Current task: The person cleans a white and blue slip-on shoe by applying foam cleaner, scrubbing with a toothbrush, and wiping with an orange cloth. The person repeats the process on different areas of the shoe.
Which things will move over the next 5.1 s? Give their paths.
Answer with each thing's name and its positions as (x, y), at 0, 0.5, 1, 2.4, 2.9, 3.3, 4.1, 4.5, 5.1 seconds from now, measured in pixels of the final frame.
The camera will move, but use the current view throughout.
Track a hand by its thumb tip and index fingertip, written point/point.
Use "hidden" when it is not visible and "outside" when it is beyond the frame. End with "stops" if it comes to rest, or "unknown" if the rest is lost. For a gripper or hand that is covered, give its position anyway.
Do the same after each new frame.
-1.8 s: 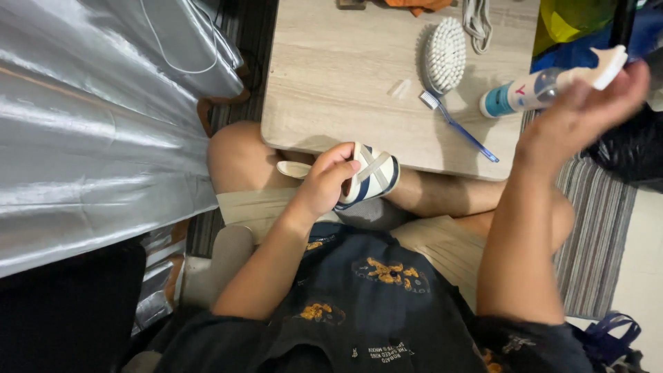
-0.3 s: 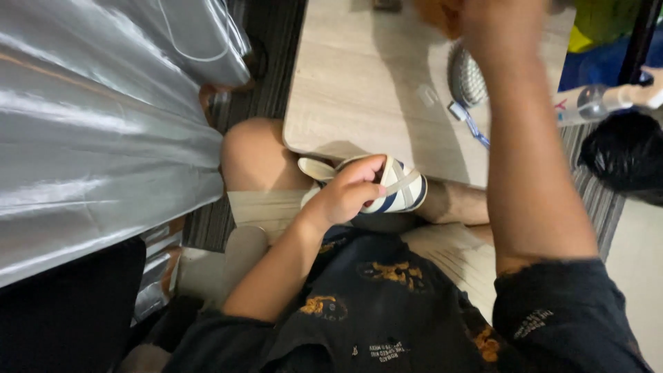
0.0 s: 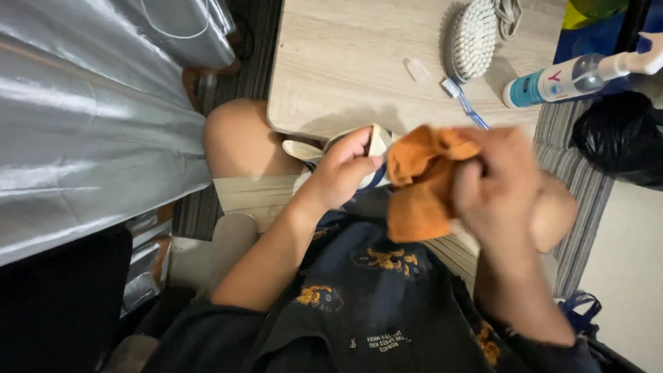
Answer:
orange cloth: (425, 181) (397, 146) (406, 160) (402, 177) (400, 153) (409, 171) (404, 171) (400, 162) (396, 191)
left hand: (381, 162)/(394, 147) (366, 136)/(376, 120) (380, 133)/(389, 135) (368, 142)/(379, 142) (370, 148)/(378, 149) (363, 140)/(370, 137) (366, 138)/(372, 136) (372, 138)/(378, 138) (361, 127)/(368, 123)
right hand: (485, 149)/(473, 136) (402, 166)/(403, 144) (407, 173)/(410, 156) (410, 164)/(409, 129) (395, 138)/(395, 128) (427, 144)/(411, 128) (406, 146)/(399, 136) (384, 142)/(387, 137) (400, 170)/(421, 144)

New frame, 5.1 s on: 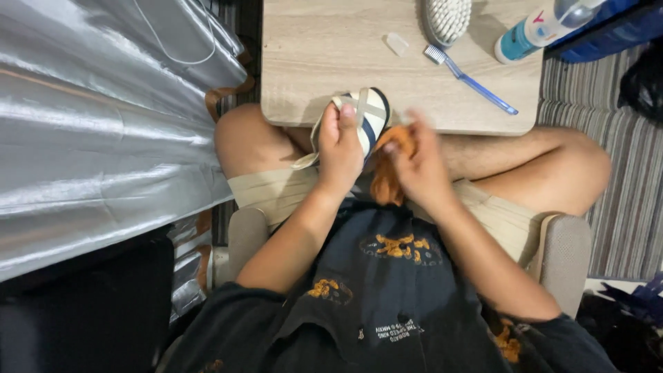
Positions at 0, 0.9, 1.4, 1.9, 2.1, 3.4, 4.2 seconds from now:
white and blue shoe: (364, 120) (382, 142) (381, 170) (377, 178) (378, 175) (347, 147) (349, 149)
orange cloth: (391, 164) (434, 162) (411, 171) (396, 163) (404, 172) (392, 142) (388, 133)
left hand: (344, 105)/(352, 102) (405, 171)/(391, 130) (403, 198)/(399, 154) (399, 207)/(400, 161) (400, 202)/(399, 162) (408, 165)/(391, 142) (415, 160)/(394, 146)
right hand: (391, 142)/(408, 112) (441, 140)/(446, 116) (388, 145)/(391, 144) (378, 177)/(373, 133) (381, 165)/(375, 138) (397, 160)/(398, 139) (398, 147)/(395, 131)

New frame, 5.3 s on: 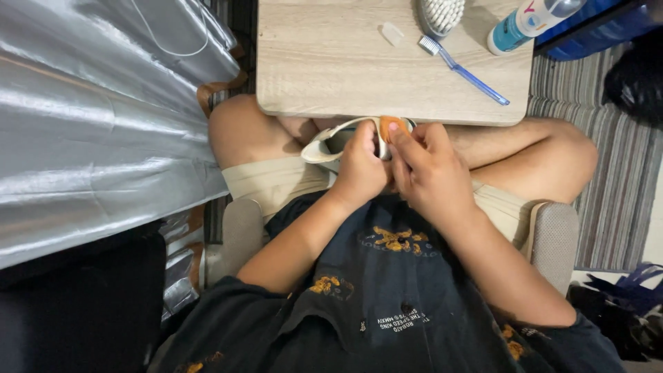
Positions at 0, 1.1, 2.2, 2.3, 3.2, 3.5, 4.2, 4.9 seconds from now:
white and blue shoe: (347, 140) (355, 139) (385, 152) (381, 158) (358, 175) stops
orange cloth: (391, 127) (420, 178) (445, 151) (416, 160) (374, 159) (371, 145) (372, 161) (376, 154)
left hand: (405, 144)/(384, 140) (414, 154)/(386, 139) (378, 136)/(380, 153) (380, 140)/(384, 156) (367, 148)/(369, 160) stops
right hand: (395, 145)/(392, 131) (416, 145)/(414, 139) (477, 123)/(466, 125) (420, 136)/(415, 127) (382, 168)/(377, 165) (383, 146)/(376, 145) (382, 165)/(375, 166) (390, 148)/(386, 151)

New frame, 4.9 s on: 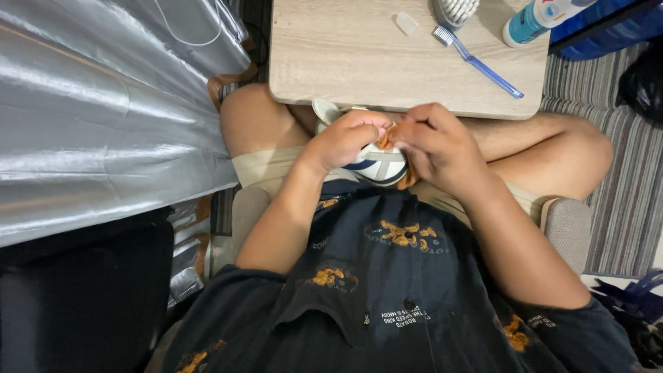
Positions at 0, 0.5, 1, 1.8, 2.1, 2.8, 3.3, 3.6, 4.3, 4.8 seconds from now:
white and blue shoe: (371, 161) (384, 154) (394, 193) stops
orange cloth: (387, 140) (464, 150) (435, 145) (441, 134) (464, 130) (434, 149) (423, 129) (422, 136) (434, 166) (418, 176)
left hand: (383, 136)/(380, 147) (393, 122)/(378, 142) (425, 138)/(411, 114) (411, 113)/(423, 101) (406, 115)/(413, 117) (413, 147)/(426, 125) (425, 131)/(424, 100) (411, 133)/(410, 101) (425, 182)/(439, 130) (414, 189)/(404, 177)
right hand: (401, 134)/(397, 137) (509, 88)/(471, 89) (456, 87)/(430, 95) (478, 102)/(470, 97) (522, 88)/(514, 113) (505, 158)/(495, 154) (494, 123)/(450, 121) (452, 119)/(441, 108) (456, 164)/(460, 131) (409, 215)/(409, 148)

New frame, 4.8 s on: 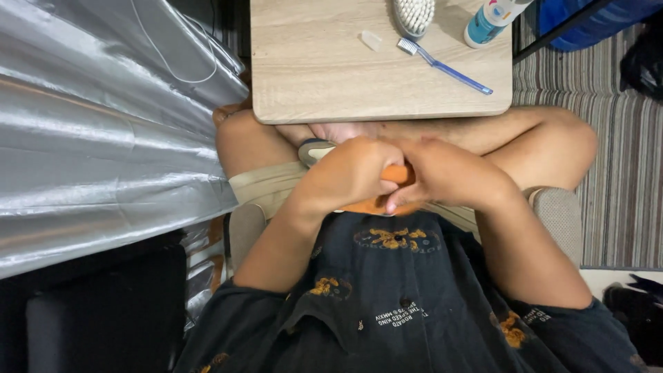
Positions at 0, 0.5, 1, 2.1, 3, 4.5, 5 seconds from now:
white and blue shoe: (314, 152) (314, 152) (314, 152) (363, 168) (341, 146) (339, 131) (338, 127)
orange cloth: (394, 178) (421, 189) (421, 200) (464, 165) (376, 114) (369, 119) (366, 145)
left hand: (393, 191)/(381, 181) (376, 181)/(377, 181) (382, 171)/(383, 160) (361, 160)/(364, 172) (312, 103)/(349, 118) (330, 107)/(340, 115) (344, 127)/(336, 110)
right hand: (387, 216)/(382, 153) (466, 182)/(480, 190) (423, 197)/(417, 193) (469, 131)/(450, 125) (340, 149)/(343, 128) (350, 152)/(349, 132) (375, 144)/(367, 149)

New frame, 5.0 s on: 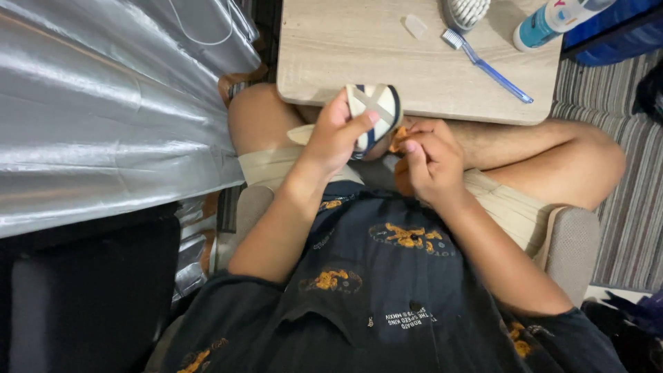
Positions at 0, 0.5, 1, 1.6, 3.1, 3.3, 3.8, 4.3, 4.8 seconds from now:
white and blue shoe: (367, 114) (370, 117) (371, 124) (375, 133) (371, 124) (368, 118) (375, 121) stops
orange cloth: (400, 139) (418, 141) (401, 114) (409, 156) (421, 114) (400, 112) (405, 125) (419, 143) (404, 121)
left hand: (377, 115)/(370, 96) (379, 118)/(379, 100) (381, 137)/(385, 121) (377, 151)/(390, 118) (375, 145)/(387, 110) (371, 135)/(383, 107) (373, 119)/(382, 97) (371, 120)/(380, 100) (386, 124)/(390, 106)
right hand: (411, 139)/(399, 143) (422, 135)/(426, 124) (384, 126)/(396, 103) (407, 106)/(405, 108) (399, 133)/(400, 112) (388, 142)/(387, 118) (397, 149)/(396, 133) (447, 132)/(434, 107) (405, 116)/(407, 85)

